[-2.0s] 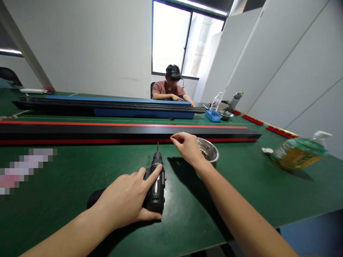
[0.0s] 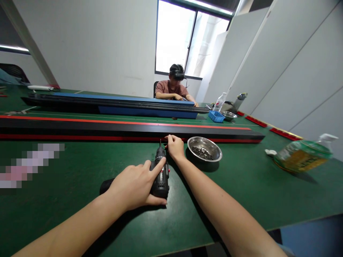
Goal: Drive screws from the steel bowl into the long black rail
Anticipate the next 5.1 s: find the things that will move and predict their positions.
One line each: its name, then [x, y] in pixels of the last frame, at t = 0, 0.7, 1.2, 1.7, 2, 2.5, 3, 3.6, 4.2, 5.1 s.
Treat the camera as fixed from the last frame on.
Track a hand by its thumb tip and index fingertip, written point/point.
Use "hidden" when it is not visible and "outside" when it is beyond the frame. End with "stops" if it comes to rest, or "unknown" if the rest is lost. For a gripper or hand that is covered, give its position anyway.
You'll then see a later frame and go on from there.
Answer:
black cordless drill: [160, 178] [159, 177] [158, 181] [158, 182] [158, 183] [158, 186] [158, 186] [159, 186] [160, 180] [160, 177]
small screw: hidden hidden hidden hidden [196, 145] [170, 139] [161, 140] [162, 140] hidden hidden
left hand: [165, 201]/[165, 159] [164, 201]/[165, 158] [163, 204]/[164, 160] [162, 206]/[164, 161] [162, 207]/[165, 161] [161, 212]/[165, 163] [162, 213]/[165, 164] [161, 213]/[165, 164] [164, 204]/[165, 160] [164, 201]/[165, 158]
right hand: [169, 135]/[164, 139] [196, 138]/[194, 142] [194, 153]/[194, 153] [197, 149]/[196, 151] [198, 145]/[196, 146] [172, 138]/[170, 140] [162, 139]/[160, 142] [163, 138]/[160, 144] [167, 137]/[163, 139] [185, 140]/[183, 136]

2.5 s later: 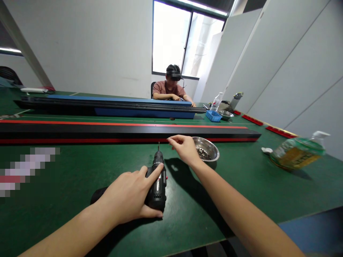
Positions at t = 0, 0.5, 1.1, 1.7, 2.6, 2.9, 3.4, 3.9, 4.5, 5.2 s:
black cordless drill: [156, 187] [157, 187] [157, 188] [158, 181] [158, 178] [157, 178] [157, 182] stops
small screw: [167, 140] [159, 141] [159, 141] hidden hidden hidden hidden hidden hidden hidden
left hand: [160, 213]/[163, 165] [160, 214]/[163, 165] [160, 215]/[163, 165] [162, 205]/[162, 161] [162, 202]/[163, 159] [162, 201]/[163, 159] [152, 174]/[163, 156] [143, 176]/[162, 169] [142, 177]/[159, 172] [139, 174]/[157, 165]
right hand: [169, 139]/[167, 141] [159, 140]/[157, 142] [161, 139]/[158, 145] [165, 138]/[161, 139] [183, 140]/[180, 136] [197, 140]/[197, 142] [194, 143]/[196, 144] [195, 144]/[198, 145] [196, 144]/[198, 148] [198, 145]/[199, 149]

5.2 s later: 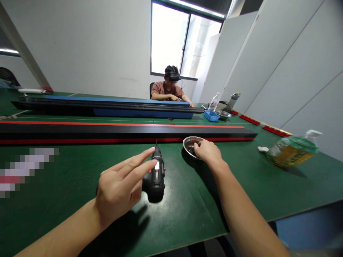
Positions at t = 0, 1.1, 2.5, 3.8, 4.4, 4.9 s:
left hand: [137, 173]/[155, 163] [135, 178]/[137, 191] [160, 201]/[158, 160] [161, 202]/[157, 160] [162, 194]/[157, 156] [162, 194]/[156, 156]
right hand: [196, 145]/[197, 148] [194, 154]/[192, 155] [164, 142]/[163, 142] [161, 142]/[156, 139] [163, 140]/[158, 140] [166, 149]/[160, 145]

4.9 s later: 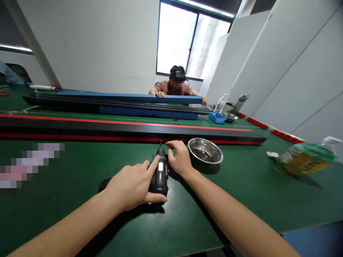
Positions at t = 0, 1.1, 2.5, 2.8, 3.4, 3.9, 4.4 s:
small screw: hidden hidden hidden hidden [197, 149] [197, 148] [169, 141]
right hand: [171, 150]/[165, 145] [200, 148]/[198, 154] [199, 149]/[197, 146] [201, 149]/[198, 146] [200, 149]/[198, 146] [200, 149]/[197, 147] [172, 141]/[170, 140]

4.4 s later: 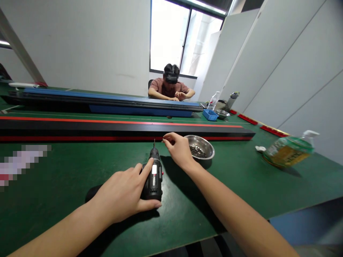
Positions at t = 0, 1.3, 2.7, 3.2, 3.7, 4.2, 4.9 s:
left hand: [158, 199]/[154, 160] [158, 203]/[155, 162] [159, 192]/[155, 157] stops
right hand: [165, 139]/[163, 138] [158, 137]/[155, 137] [159, 138]/[156, 138] [189, 138]/[187, 139] [193, 145]/[191, 149] [190, 145]/[189, 149] [194, 151]/[188, 144]

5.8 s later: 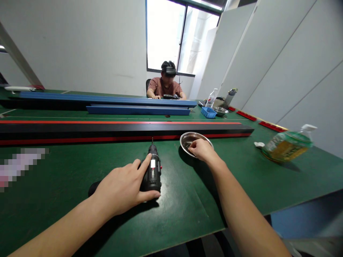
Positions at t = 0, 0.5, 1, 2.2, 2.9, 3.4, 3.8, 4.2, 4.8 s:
small screw: hidden hidden [189, 142] [154, 139] stops
left hand: [158, 189]/[153, 155] [159, 189]/[153, 155] [158, 191]/[153, 156] [158, 202]/[155, 160] stops
right hand: [190, 149]/[189, 151] [191, 144]/[189, 145] [191, 142]/[189, 144] [155, 138]/[153, 140] stops

